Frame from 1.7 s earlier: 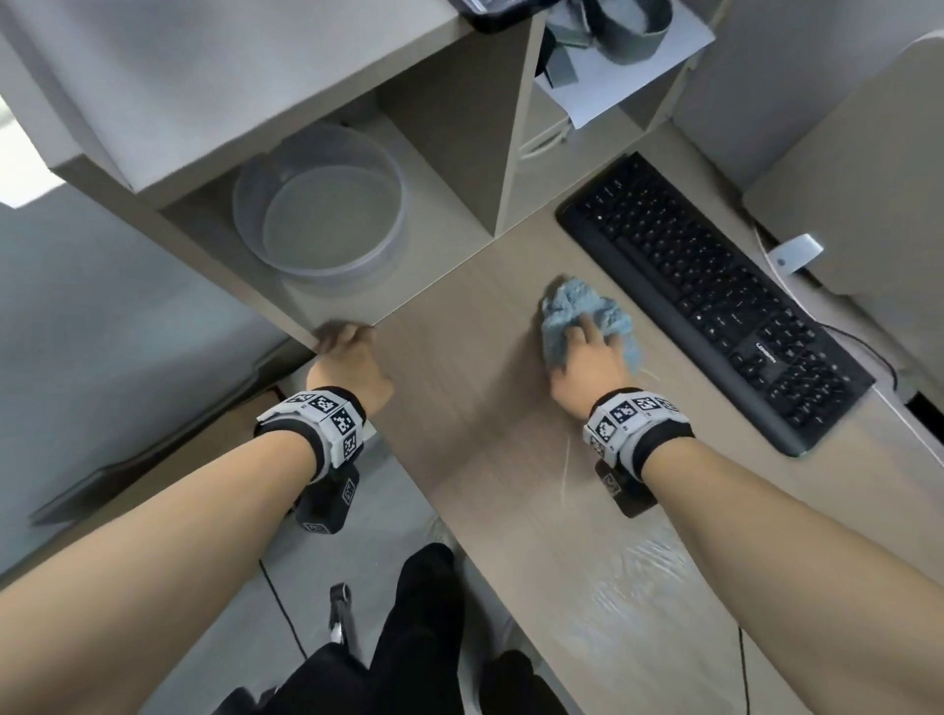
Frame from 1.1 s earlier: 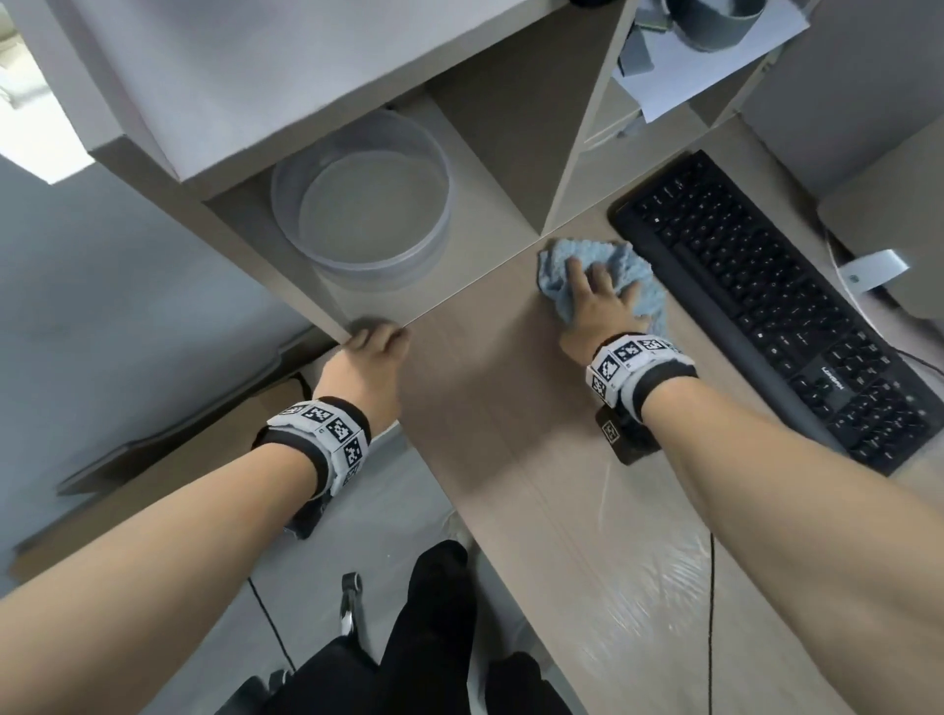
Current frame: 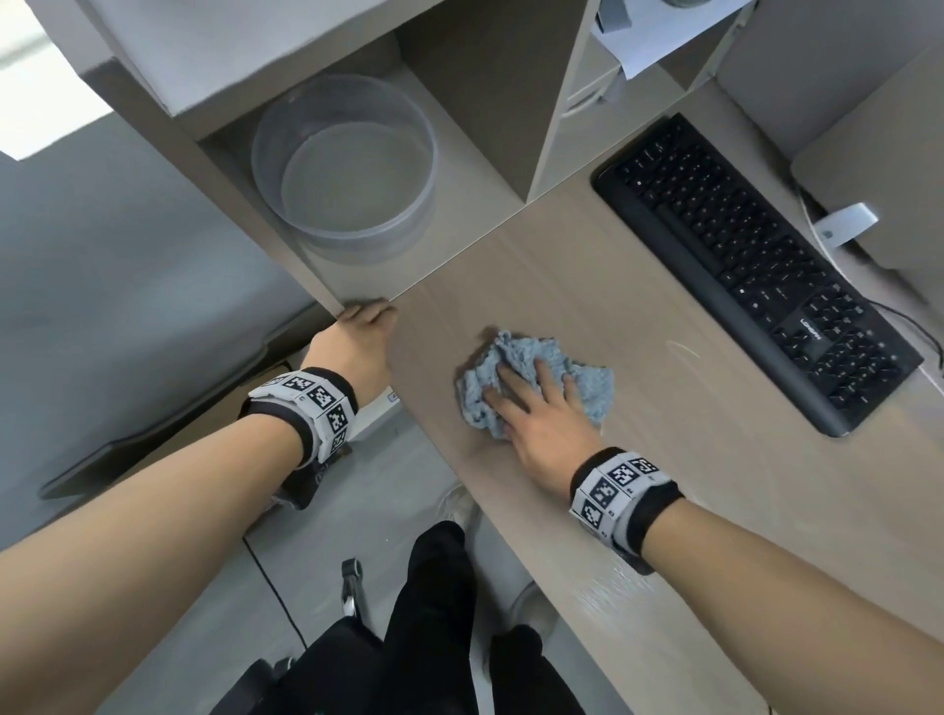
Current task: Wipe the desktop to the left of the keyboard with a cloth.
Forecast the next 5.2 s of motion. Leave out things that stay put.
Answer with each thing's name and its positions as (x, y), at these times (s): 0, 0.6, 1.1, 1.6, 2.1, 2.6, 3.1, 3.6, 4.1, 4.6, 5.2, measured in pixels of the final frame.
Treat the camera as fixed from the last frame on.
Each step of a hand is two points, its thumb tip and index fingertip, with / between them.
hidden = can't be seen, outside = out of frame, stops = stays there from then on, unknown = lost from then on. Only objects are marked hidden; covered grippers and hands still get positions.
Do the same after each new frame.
light blue cloth: (531, 379) (449, 369) (510, 394) (669, 356) (700, 369) (689, 403) (646, 472) (526, 465) (564, 475) (771, 449) (752, 415)
left hand: (372, 356)/(394, 317) (327, 372)/(361, 328) (383, 369)/(394, 334) (428, 345)/(427, 293) (436, 355)/(427, 297) (430, 358)/(422, 301) (424, 445)/(430, 393) (409, 449)/(427, 391) (411, 418)/(420, 383) (535, 404)/(551, 362) (533, 394)/(549, 364)
right hand: (510, 431)/(492, 393) (433, 431)/(394, 394) (497, 445)/(473, 396) (643, 390)/(639, 334) (653, 384)/(668, 343) (654, 429)/(652, 379) (645, 516)/(604, 457) (509, 518)/(472, 468) (567, 527)/(519, 476) (738, 488)/(741, 418) (710, 452)/(722, 382)

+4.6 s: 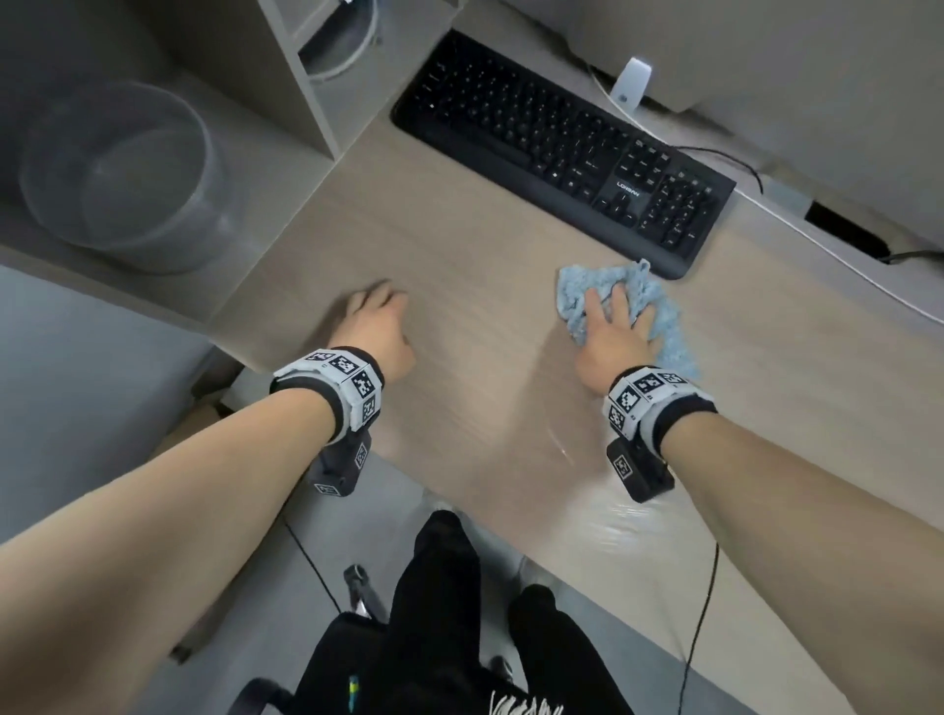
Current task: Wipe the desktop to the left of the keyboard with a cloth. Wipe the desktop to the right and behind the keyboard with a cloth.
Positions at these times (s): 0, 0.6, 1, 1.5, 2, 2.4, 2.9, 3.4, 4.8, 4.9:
light blue cloth: (621, 308) (595, 284) (607, 333) (594, 404) (591, 419) (573, 501) (522, 544) (582, 455) (863, 380) (878, 379)
left hand: (394, 341)/(403, 299) (391, 333)/(405, 302) (402, 342)/(406, 306) (407, 430)/(413, 393) (410, 449)/(415, 403) (405, 453)/(422, 399) (404, 453)/(414, 402) (473, 403)/(490, 362) (627, 318)/(640, 282) (650, 324)/(662, 293)
right hand: (604, 353)/(591, 291) (570, 330)/(564, 263) (591, 386)/(572, 316) (611, 449)/(584, 400) (601, 438)/(595, 402) (577, 513)/(560, 476) (538, 567)/(516, 529) (584, 483)/(582, 434) (816, 422)/(830, 361) (820, 412)/(849, 358)

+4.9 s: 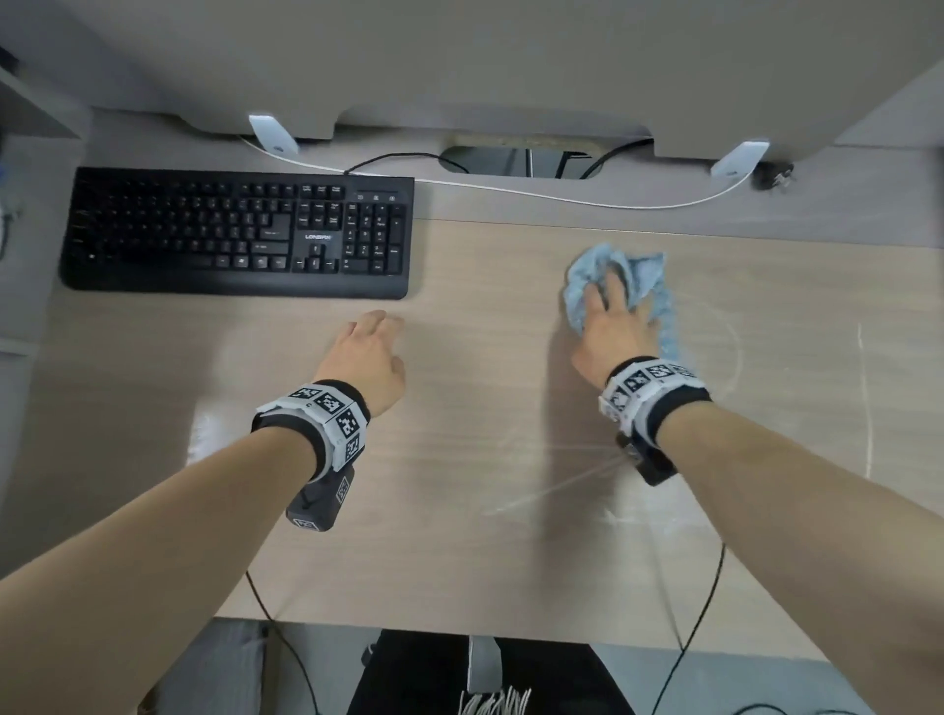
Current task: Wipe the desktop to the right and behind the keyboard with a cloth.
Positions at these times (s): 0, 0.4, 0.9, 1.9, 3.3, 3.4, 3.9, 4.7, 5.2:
light blue cloth: (618, 293) (667, 307) (668, 325) (616, 466) (518, 532) (564, 552) (515, 580) (669, 549) (683, 495)
left hand: (390, 358)/(396, 318) (472, 332)/(482, 294) (466, 344)/(489, 298) (453, 402)/(493, 362) (437, 409)/(490, 364) (434, 414)/(485, 373) (437, 430)/(473, 396) (491, 457)/(541, 421) (547, 431)/(567, 419)
right hand: (588, 348)/(592, 284) (644, 354)/(640, 291) (632, 380)/(634, 307) (576, 514)/(585, 441) (501, 577)/(483, 509) (540, 596)/(530, 520) (483, 621)/(486, 548) (614, 560)/(644, 505) (632, 523)/(650, 453)

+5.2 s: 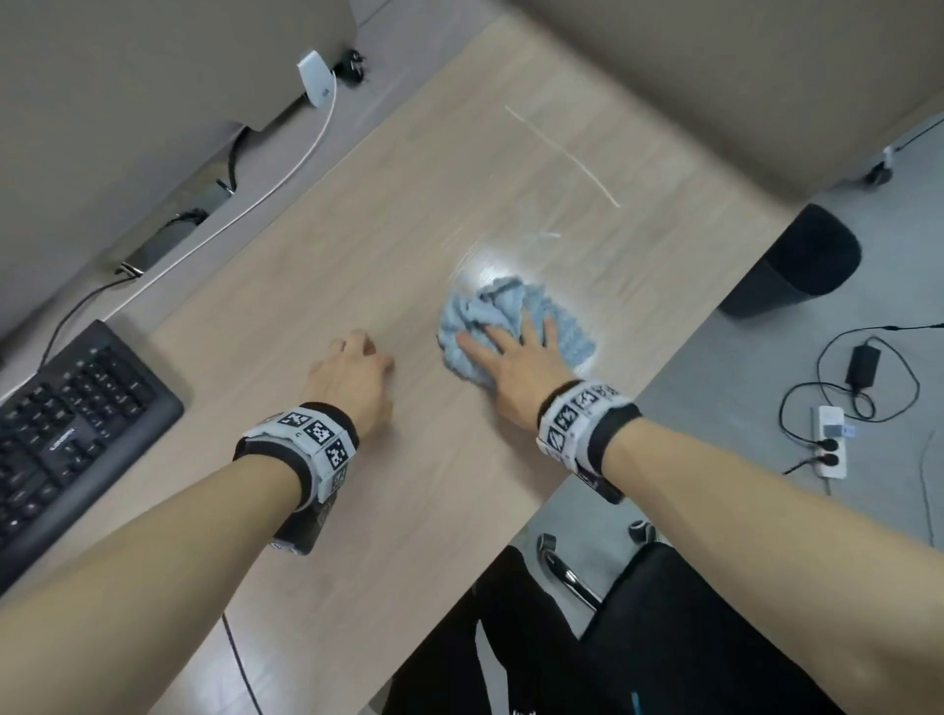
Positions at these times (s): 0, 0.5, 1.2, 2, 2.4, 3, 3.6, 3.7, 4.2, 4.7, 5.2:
light blue cloth: (510, 326) (508, 253) (478, 197) (570, 108) (594, 168) (621, 195) (582, 67) (564, 60) (680, 131) (635, 314) (758, 184)
left hand: (377, 385)/(390, 362) (358, 329)/(368, 288) (372, 258)/(369, 249) (403, 248)/(385, 235) (406, 251)/(385, 236) (414, 237)/(391, 219) (459, 220)/(452, 185) (457, 221)/(454, 186) (474, 220)/(471, 194) (541, 264)/(544, 232) (543, 256)/(543, 230)
right hand: (505, 379)/(463, 323) (492, 303)/(473, 243) (486, 254)/(439, 206) (548, 160)/(532, 104) (583, 216)/(560, 168) (604, 240)/(587, 187) (567, 118)/(541, 69) (550, 114)/(523, 67) (666, 181)/(650, 131) (634, 367)/(597, 311) (747, 230)/(731, 180)

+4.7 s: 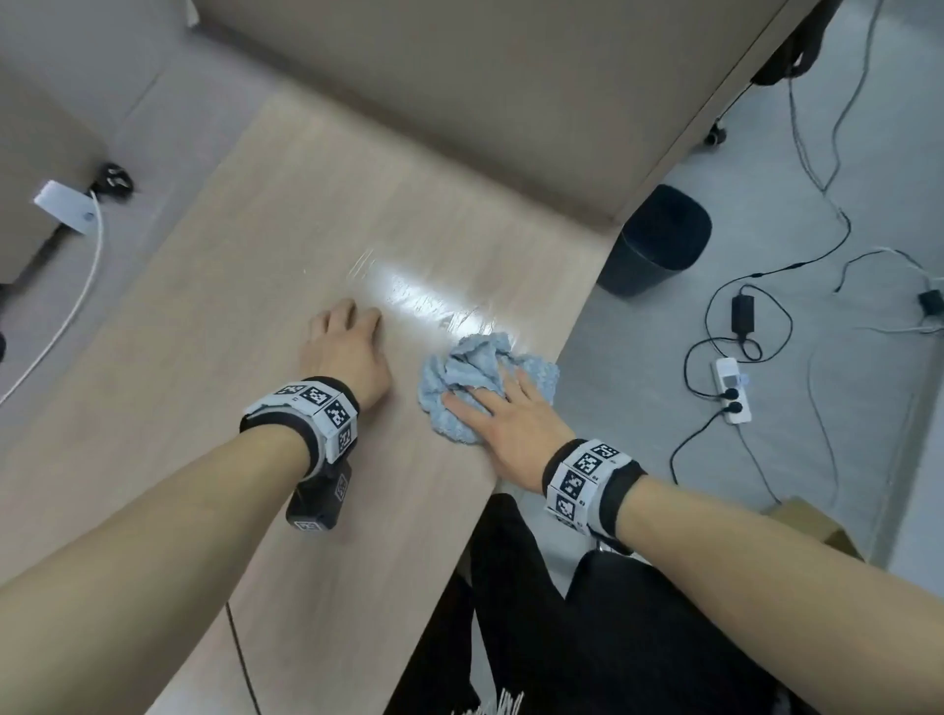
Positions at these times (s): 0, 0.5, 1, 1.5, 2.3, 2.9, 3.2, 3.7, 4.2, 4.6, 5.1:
light blue cloth: (485, 380) (571, 220) (528, 326) (512, 360) (403, 300) (283, 214) (237, 243) (166, 230) (202, 147) (176, 115) (220, 62)
left hand: (376, 356)/(374, 317) (376, 347)/(374, 314) (372, 367)/(370, 319) (327, 426)/(329, 376) (282, 415)/(286, 368) (176, 402)/(157, 377) (140, 384)/(126, 367) (111, 364)/(93, 350) (110, 362)/(95, 352) (115, 368)/(95, 350) (103, 371)/(94, 351)
right hand: (496, 434)/(446, 388) (574, 266)/(547, 219) (527, 392)/(499, 324) (516, 417)/(477, 363) (421, 346)/(368, 314) (317, 265)/(254, 248) (289, 286)/(213, 277) (226, 271)/(148, 262) (256, 193)/(190, 171) (218, 171)/(160, 140) (262, 122)/(218, 85)

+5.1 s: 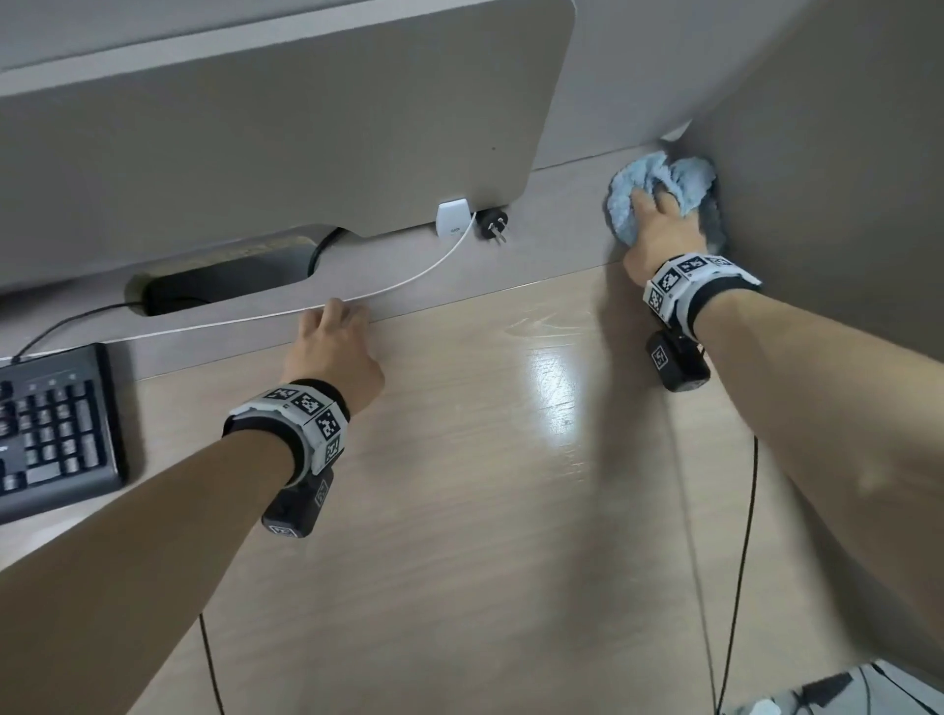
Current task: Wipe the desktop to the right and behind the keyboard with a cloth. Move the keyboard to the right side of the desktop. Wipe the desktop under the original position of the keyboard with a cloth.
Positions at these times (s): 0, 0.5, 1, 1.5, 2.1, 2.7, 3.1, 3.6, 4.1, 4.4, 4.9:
light blue cloth: (664, 198) (532, 335) (459, 394) (421, 370) (151, 485) (177, 504) stops
black keyboard: (55, 429) (55, 429) (55, 429) (55, 429) (55, 429) outside outside (169, 396) (505, 330) (531, 317) (541, 317)
left hand: (360, 361)/(364, 331) (354, 365)/(363, 326) (289, 406)/(298, 394) (134, 479)/(114, 507) outside outside outside outside (321, 344)/(304, 386) (370, 332)/(354, 378) (370, 355)/(370, 386)
right hand: (644, 261)/(638, 201) (529, 401)/(495, 333) (466, 462)/(424, 393) (427, 425)/(391, 361) (151, 523)/(180, 477) (38, 403)/(118, 374) (18, 376)/(87, 384) (297, 303)/(365, 329) (681, 249)/(713, 263) (690, 253)/(720, 258) (651, 270)/(686, 258)

